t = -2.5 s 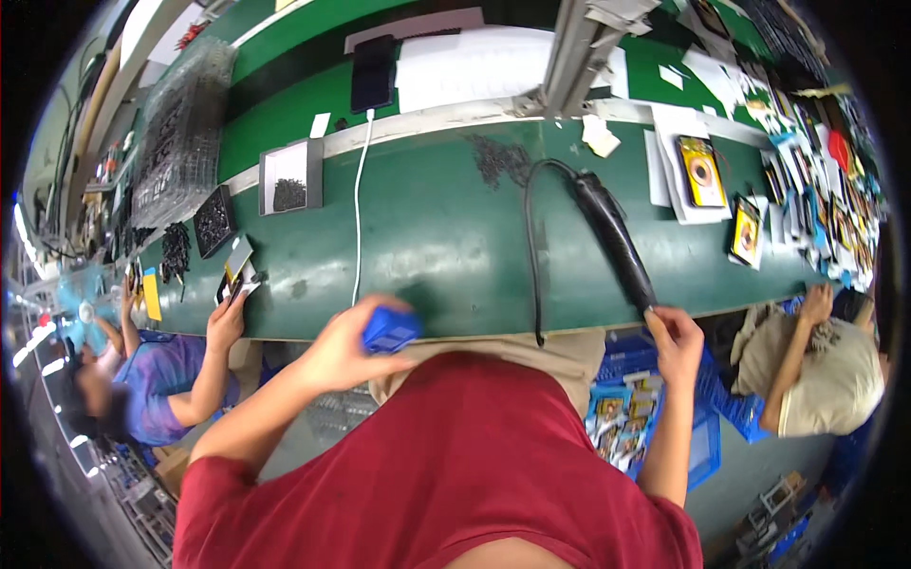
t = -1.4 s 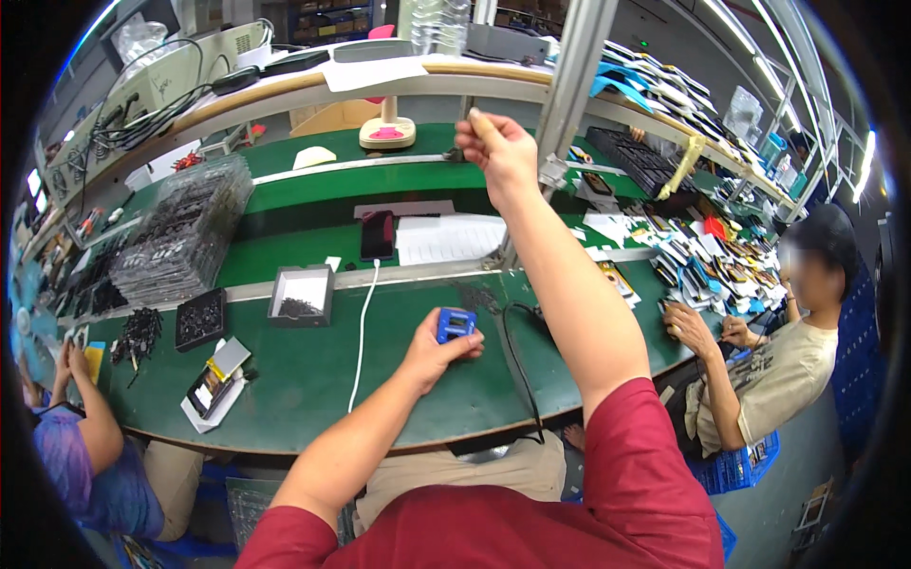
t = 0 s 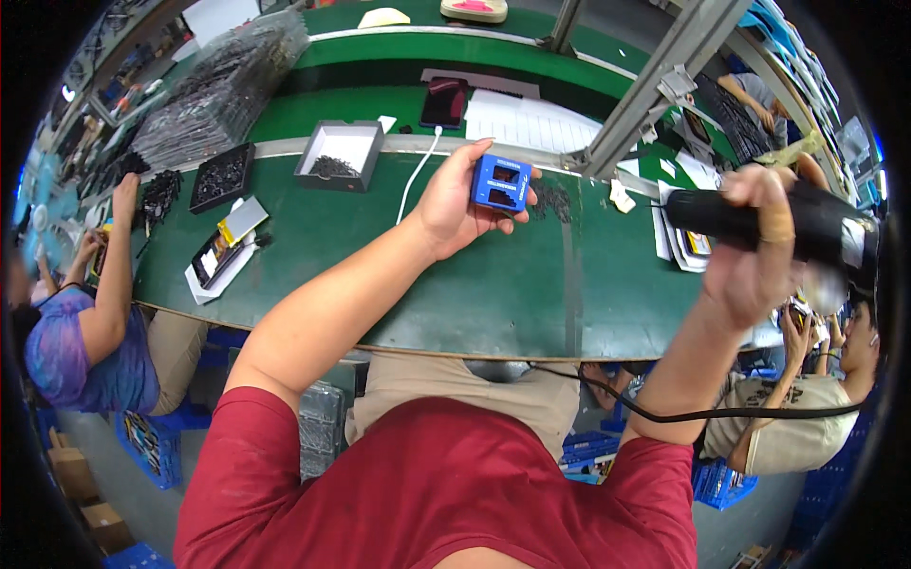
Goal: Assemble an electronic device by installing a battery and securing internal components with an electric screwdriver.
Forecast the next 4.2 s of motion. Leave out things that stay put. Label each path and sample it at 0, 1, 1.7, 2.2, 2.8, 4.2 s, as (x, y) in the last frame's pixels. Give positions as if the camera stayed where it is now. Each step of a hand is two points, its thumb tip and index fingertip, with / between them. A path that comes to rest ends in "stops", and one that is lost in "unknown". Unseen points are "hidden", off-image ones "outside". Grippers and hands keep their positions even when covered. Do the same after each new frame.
blue magnetizer block: (501, 185) (496, 207) (507, 204) (505, 203) (494, 198) (503, 205)
black electric screwdriver: (769, 225) (611, 198) (612, 205) (609, 205) (608, 200) (606, 198)
left hand: (478, 137)/(531, 174) (488, 156)/(515, 193) (491, 154)/(518, 191) (487, 152)/(515, 189) (481, 150)/(510, 185) (491, 155)/(521, 195)
right hand: (761, 187)/(789, 149) (603, 162)/(626, 156) (613, 172)/(625, 168) (609, 173)/(620, 175) (609, 164)/(626, 151) (609, 160)/(628, 148)

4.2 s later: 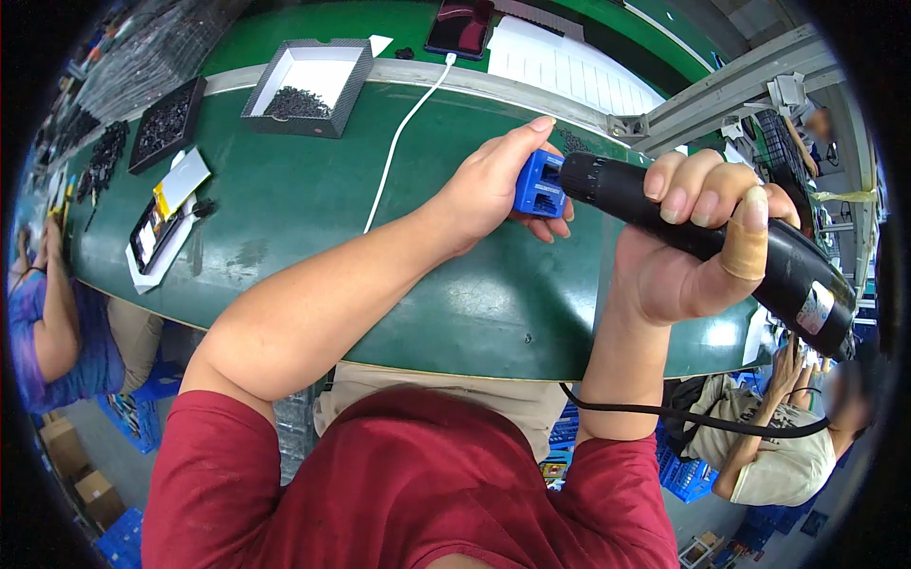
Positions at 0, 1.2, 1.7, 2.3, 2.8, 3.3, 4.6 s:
blue magnetizer block: (542, 185) hidden (552, 186) (556, 199) (555, 196) (550, 194) (653, 225)
black electric screwdriver: (705, 232) (698, 256) (714, 272) (698, 273) (692, 279) (702, 269) (674, 474)
right hand: (751, 204)/(770, 191) (761, 264)/(766, 244) (761, 285)/(771, 269) (768, 325)/(765, 284) (727, 285)/(761, 262) (761, 295)/(779, 251) (632, 441)/(661, 427)

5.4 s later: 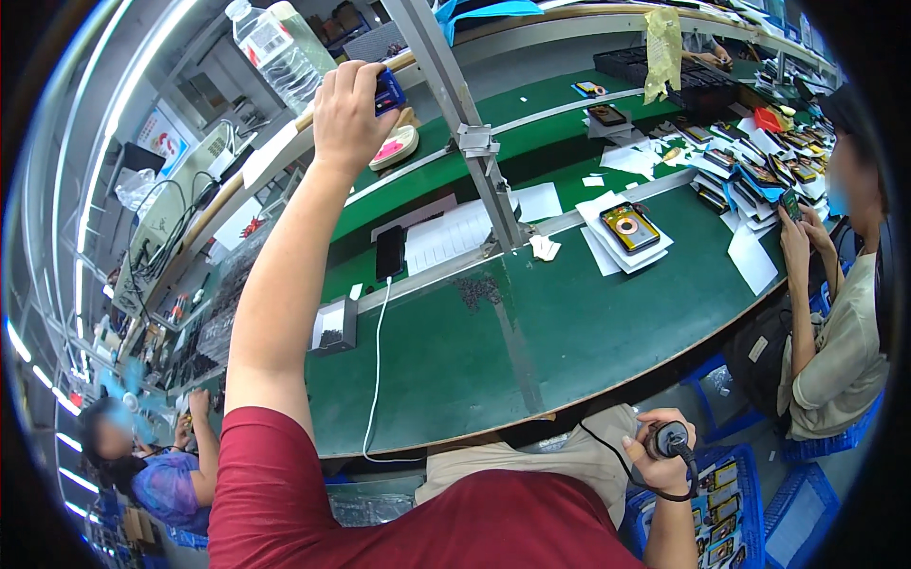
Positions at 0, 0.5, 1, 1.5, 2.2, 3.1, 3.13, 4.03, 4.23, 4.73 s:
black electric screwdriver: (666, 438) (673, 444) (566, 436) (532, 380) (597, 290) (593, 315) stops
open black device with silver battery: (283, 402) (283, 402) (283, 402) (283, 402) (283, 402) (334, 383) (354, 377) (431, 356) stops
white protective sheet: (284, 426) (284, 426) (284, 426) (284, 426) (284, 426) (345, 409) (362, 402) (455, 401) (458, 403) (448, 403)
left hand: (392, 106)/(381, 68) (419, 160)/(393, 110) (502, 403)/(522, 422) (442, 434)/(453, 446) (293, 425)/(264, 383) (330, 415)/(310, 398) (354, 409)/(332, 388) (452, 383)/(397, 341) (443, 405)/(405, 354) (440, 408)/(431, 377)
right hand: (620, 441)/(638, 418) (621, 449)/(643, 421) (603, 464)/(604, 389) (557, 349)/(548, 282) (587, 298)/(610, 265) (489, 372)/(499, 350) (479, 384)/(489, 367) (454, 343)/(455, 327) (464, 345)/(463, 328) (436, 353)/(434, 340)

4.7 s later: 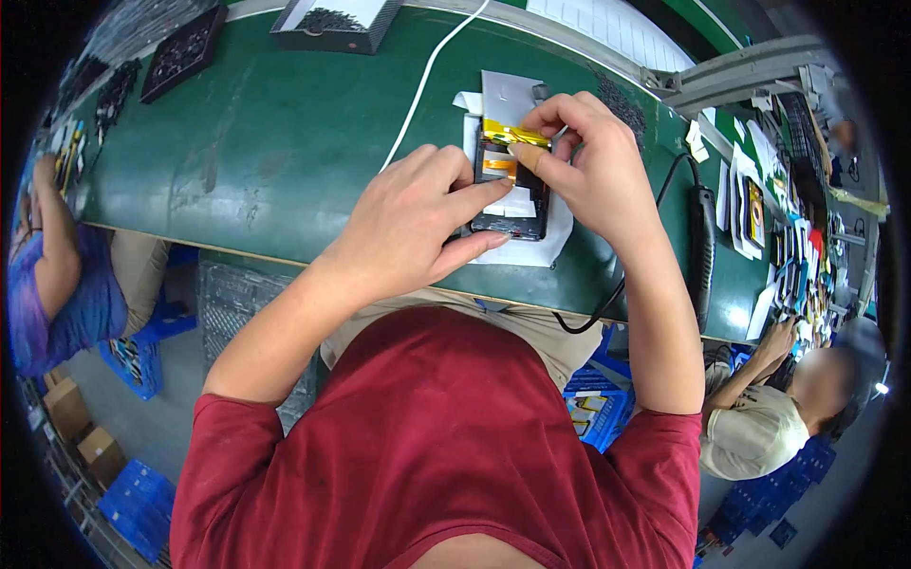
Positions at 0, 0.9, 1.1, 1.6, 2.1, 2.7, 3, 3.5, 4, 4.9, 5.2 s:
black electric screwdriver: (703, 253) (703, 253) (703, 253) (703, 253) (703, 253) (703, 253) (702, 239) (814, 190) (729, 130) (754, 171) (754, 183)
left hand: (492, 241)/(504, 186) (493, 234)/(502, 182) (493, 239)/(494, 187) (491, 232)/(502, 187) (481, 230)/(497, 184) (482, 226)/(499, 179) (481, 229)/(492, 164) (504, 128)/(509, 49) (543, 76)/(537, 60) (593, 121)/(588, 105) (584, 114)/(588, 103)
right hand: (526, 150)/(535, 130) (560, 141)/(564, 149) (561, 138)/(565, 144) (557, 132)/(560, 139) (549, 136)/(554, 149) (665, 172)/(674, 170) (685, 248)/(712, 239) (793, 130)/(800, 116) (726, 89)/(722, 78) (791, 140)/(771, 118) (790, 126)/(772, 123)

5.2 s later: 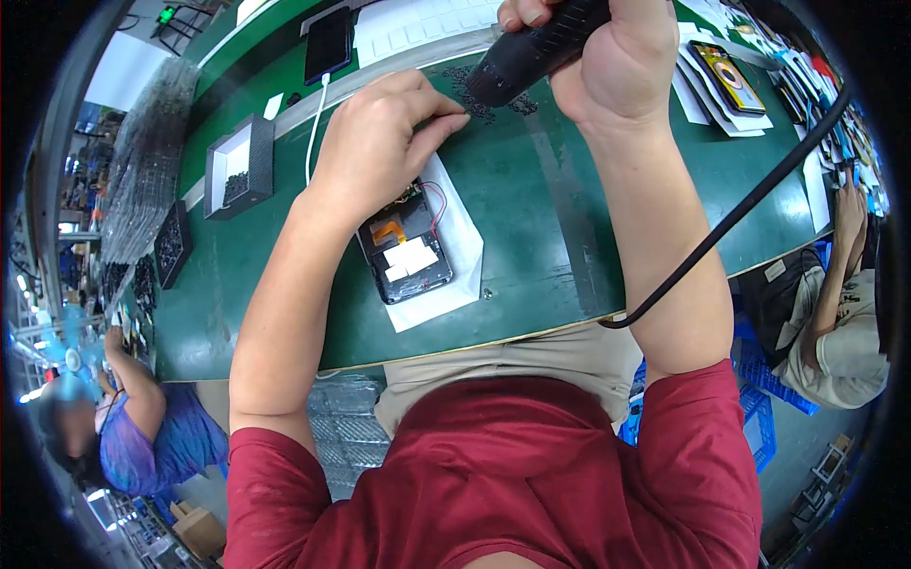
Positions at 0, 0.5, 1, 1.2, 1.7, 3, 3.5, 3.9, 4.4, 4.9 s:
black electric screwdriver: (562, 36) (568, 42) (457, 89) (463, 92) (425, 185) (254, 356) (254, 358) (253, 354) (381, 77) (475, 46)
open black device with silver battery: (400, 238) (400, 238) (400, 238) (400, 238) (400, 238) (420, 229) (413, 234) (414, 233) (411, 218) (396, 231)
left hand: (451, 121)/(449, 107) (454, 133)/(443, 122) (454, 127)/(432, 121) (458, 132)/(436, 125) (439, 195)/(409, 158) (411, 291)/(418, 260) (411, 289)/(417, 257) (413, 288)/(419, 256) (421, 300)/(426, 261) (370, 256)/(367, 230)
right hand: outside outside outside outside (686, 15)/outside (186, 261)/(222, 249) (187, 266)/(223, 253) (195, 246)/(234, 242) outside outside

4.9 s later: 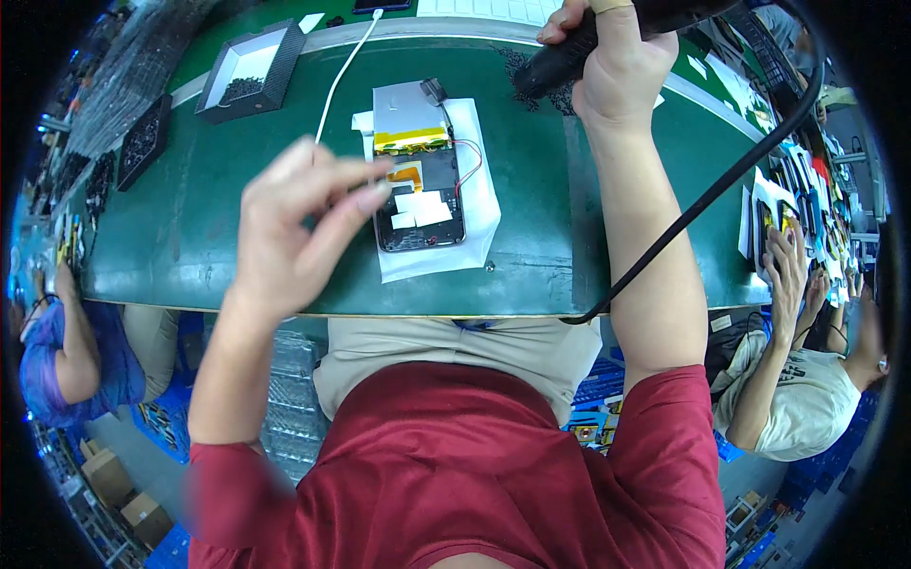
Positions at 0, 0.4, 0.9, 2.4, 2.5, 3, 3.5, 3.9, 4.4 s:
black electric screwdriver: (612, 34) (634, 50) (620, 84) (572, 97) (575, 145) (551, 186) (536, 190) (520, 196) (516, 193)
left hand: (374, 196)/(380, 168) (446, 122)/(448, 96) (476, 129)/(473, 120) (465, 146)/(437, 131) (435, 203)/(431, 139) (411, 253)/(415, 202) stops
right hand: outside (687, 1)/outside (769, 72)/(678, 30) (765, 90)/outside (785, 122)/outside (703, 136)/(522, 48) (674, 144)/(506, 64) (642, 142)/(483, 75) (611, 132)/(493, 112)

